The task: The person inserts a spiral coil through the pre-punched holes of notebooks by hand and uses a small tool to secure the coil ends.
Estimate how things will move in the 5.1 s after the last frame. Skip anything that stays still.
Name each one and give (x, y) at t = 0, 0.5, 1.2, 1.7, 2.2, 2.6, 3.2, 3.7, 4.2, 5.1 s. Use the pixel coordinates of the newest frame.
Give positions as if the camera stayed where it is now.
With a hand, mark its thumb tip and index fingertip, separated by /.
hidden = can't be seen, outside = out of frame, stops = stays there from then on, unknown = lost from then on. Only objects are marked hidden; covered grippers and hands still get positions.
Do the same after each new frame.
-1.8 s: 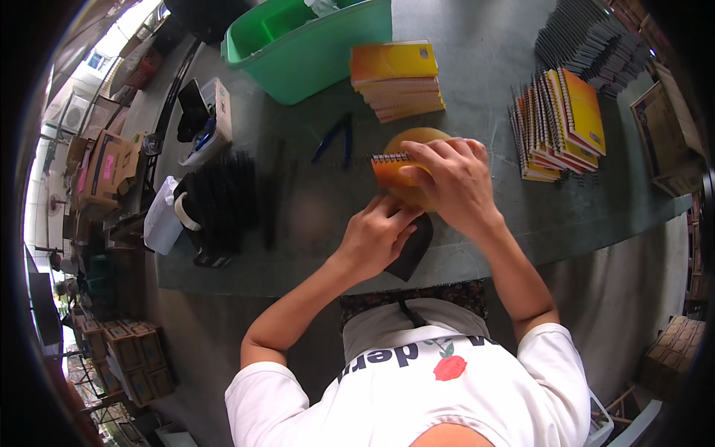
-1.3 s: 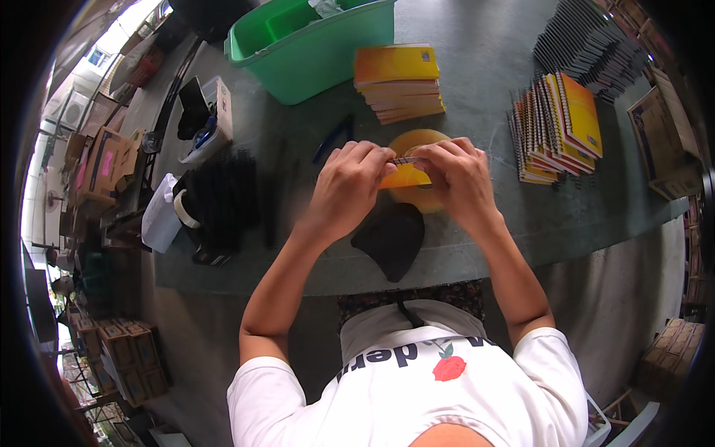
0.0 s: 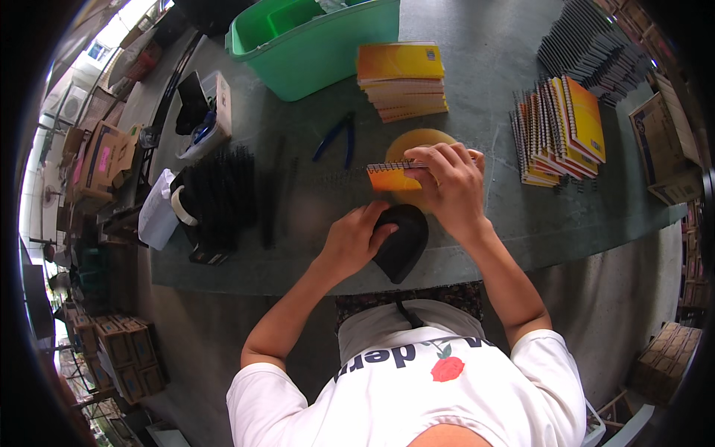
yellow-orange notebook: (411, 177) (410, 178) (436, 176) (444, 174) (467, 180) (418, 173) (439, 178) (411, 164) (404, 160) (457, 174)
black rubber pad: (401, 241) (401, 242) (405, 186) (428, 211) (444, 189) (422, 254) (415, 252) stops
black spiral coil: (374, 169) (367, 174) (401, 171) (423, 169) (420, 163) (418, 159) (450, 168) (404, 148) (399, 144) (457, 149)
left hand: (392, 230)/(385, 208) (393, 230)/(387, 208) (392, 181)/(405, 159) (419, 195)/(436, 174) (430, 177)/(448, 154) (427, 215)/(431, 197) (454, 176)/(463, 162) (462, 188)/(477, 177) (464, 181)/(474, 165) (427, 166)/(434, 138)
right hand: (406, 171)/(410, 156) (412, 173)/(413, 162) (442, 178)/(439, 164) (446, 181)/(440, 165) (449, 185)/(438, 164) (445, 177)/(440, 157) (449, 181)/(445, 171) (454, 182)/(449, 171) (451, 179)/(446, 167) (483, 171)/(478, 163)

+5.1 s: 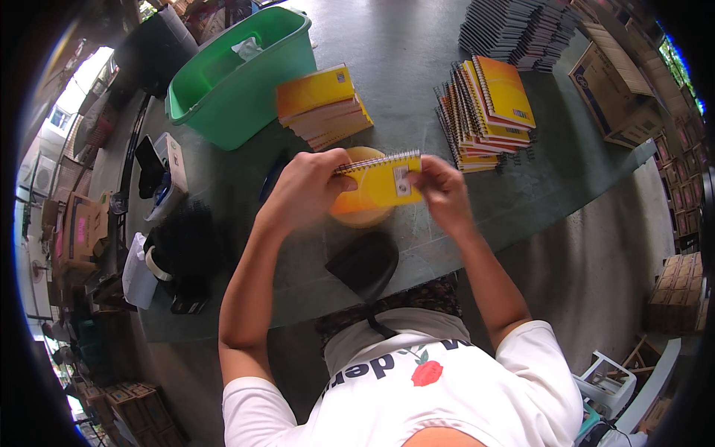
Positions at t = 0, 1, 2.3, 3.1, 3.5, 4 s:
yellow-orange notebook: (378, 184) (489, 92) (479, 91) stops
yellow-orange notebook: (315, 92) (315, 92) (370, 181) (355, 184) stops
black spiral coil: (378, 161) (466, 95) stops
black spiral coil: hidden hidden hidden (297, 239) (294, 200) (298, 195)
left hand: (350, 185)/(351, 158) (310, 109)/(312, 91) (277, 240)/(265, 235) (315, 207)/(309, 191) (302, 197)/(293, 188) (301, 199)/(293, 188)
right hand: (407, 174)/(402, 168) (511, 93)/(517, 66) (343, 186)/(344, 180) (327, 195)/(325, 190) (320, 188)/(313, 183) (311, 185)/(314, 176)

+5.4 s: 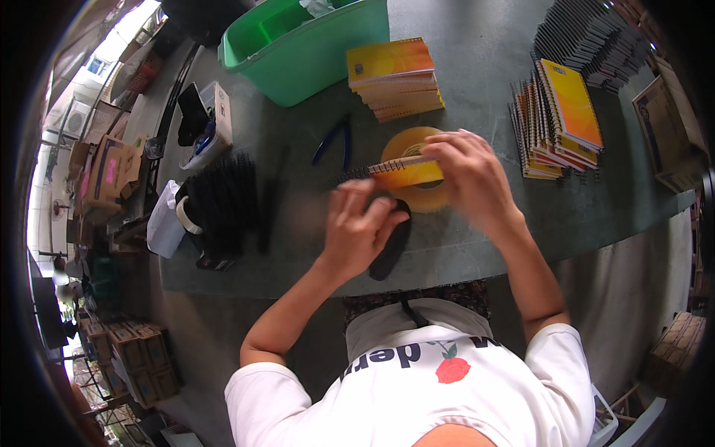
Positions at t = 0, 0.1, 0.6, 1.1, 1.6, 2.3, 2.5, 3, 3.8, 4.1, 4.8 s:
yellow-orange notebook: (419, 171) (414, 164) (415, 170) (419, 172) (416, 171) (416, 169) (418, 165) (424, 175) (434, 171) (459, 177) (437, 169)
black rubber pad: (389, 240) (383, 236) (383, 236) (383, 236) (383, 236) (393, 239) (383, 207) (407, 218) (432, 216) (439, 174) (430, 265)
black spiral coil: (363, 171) (380, 164) (370, 167) (365, 170) (382, 167) (358, 166) (377, 163) (387, 166) (413, 167) (421, 168) (442, 171)
left hand: (391, 209)/(387, 193) (375, 185)/(371, 168) (364, 175)/(361, 160) (368, 176)/(364, 163) (373, 179)/(358, 171) (392, 228)/(385, 203) (372, 200)/(370, 168) (397, 207)/(415, 190) (418, 193)/(434, 172) (426, 171)/(442, 151) (428, 173)/(430, 159)
right hand: (434, 162)/(426, 146) (412, 172)/(402, 153) (402, 175)/(398, 158) (404, 174)/(399, 161) (401, 169)/(400, 161) (402, 165)/(401, 158) (410, 161)/(411, 154) (442, 167)/(435, 157) (447, 181)/(438, 165) (448, 183)/(436, 165) (450, 176)/(442, 160)

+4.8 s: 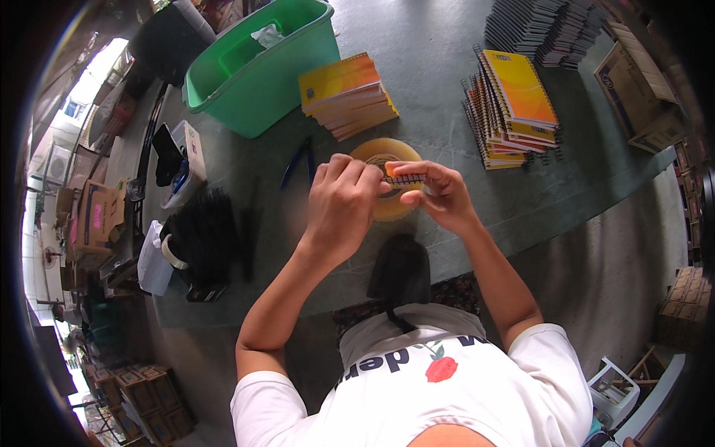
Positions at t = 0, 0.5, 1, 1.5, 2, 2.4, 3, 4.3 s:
yellow-orange notebook: (391, 179) (358, 182) (359, 177) (356, 176) (353, 179) (355, 183) (532, 82) (530, 87)
yellow-orange notebook: (338, 79) (338, 79) (338, 79) (338, 79) (338, 79) (338, 79) (338, 79) (374, 170)
black spiral coil: (397, 180) (349, 173) (353, 165) (350, 165) (345, 167) (349, 176) (513, 81) (511, 86)
left hand: (383, 184)/(382, 170) (417, 182)/(421, 165) (413, 186)/(420, 170) (410, 180)/(419, 168) (411, 186)/(419, 171) (416, 188)/(423, 172) (323, 107)/(320, 87) (257, 254)/(252, 246)
right hand: (407, 183)/(395, 170) (415, 178)/(410, 170) (415, 181)/(410, 167) (411, 180)/(408, 171) (415, 181)/(414, 169) (419, 186)/(414, 170) (530, 117)/(534, 100) (357, 168)/(352, 156)

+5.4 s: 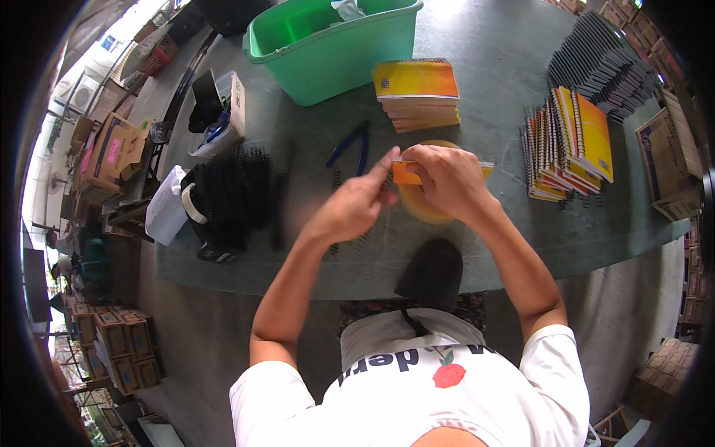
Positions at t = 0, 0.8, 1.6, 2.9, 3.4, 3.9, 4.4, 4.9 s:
yellow-orange notebook: (436, 171) (436, 173) (435, 177) (435, 179) (449, 177) (476, 181) (460, 181) (417, 164)
black rubber pad: (431, 275) (431, 275) (431, 275) (403, 184) (429, 171) (462, 196) (432, 258) (432, 258)
black spiral coil: (336, 207) (372, 172) (387, 170) (426, 169) (441, 170) (456, 170) (472, 171) (414, 150)
left hand: (392, 200)/(391, 160) (384, 171)/(380, 161) (388, 176)/(378, 164) (394, 175)/(406, 156) (419, 167)/(438, 145) (448, 169)/(460, 149) (464, 175)/(474, 159) (473, 185)/(480, 174)
right hand: (409, 168)/(408, 161) (401, 168)/(404, 160) (407, 168)/(408, 154) (448, 185)/(444, 170) (452, 186)/(447, 169) (454, 187)/(443, 170) (460, 177)/(452, 165) (460, 186)/(452, 180)

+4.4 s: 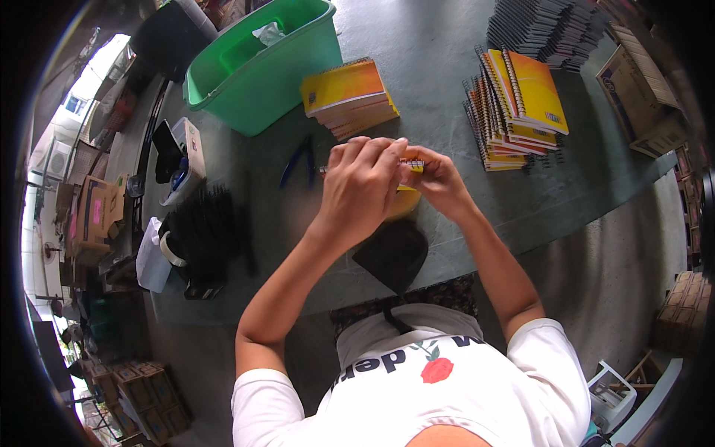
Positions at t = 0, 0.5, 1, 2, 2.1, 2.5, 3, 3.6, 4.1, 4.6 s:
yellow-orange notebook: (400, 175) (357, 170) (414, 117) (526, 83) stops
yellow-orange notebook: (343, 86) (343, 86) (343, 86) (343, 86) (344, 86) (347, 102) (380, 173) (371, 179) stops
black spiral coil: (404, 164) (346, 157) (421, 86) (548, 86) stops
black spiral coil: (314, 249) (314, 249) (314, 249) (301, 220) (306, 232) (289, 225) (339, 235) (315, 261) (310, 205) (318, 188)
left hand: (398, 170)/(404, 151) (415, 177)/(419, 164) (382, 99)/(380, 79) (328, 242)/(311, 234) (319, 254)/(303, 240) (272, 193)/(274, 184) (350, 179)/(353, 172) (340, 196)/(347, 182) (332, 195)/(324, 185) (327, 188)/(319, 178)
right hand: (401, 172)/(391, 162) (408, 180)/(398, 176) (509, 116)/(526, 90) (335, 111)/(324, 95) (333, 109)/(322, 94) (385, 89)/(386, 70) (401, 175)/(402, 160) (353, 183)/(345, 167) (353, 176)/(347, 170) (347, 182)/(343, 174)

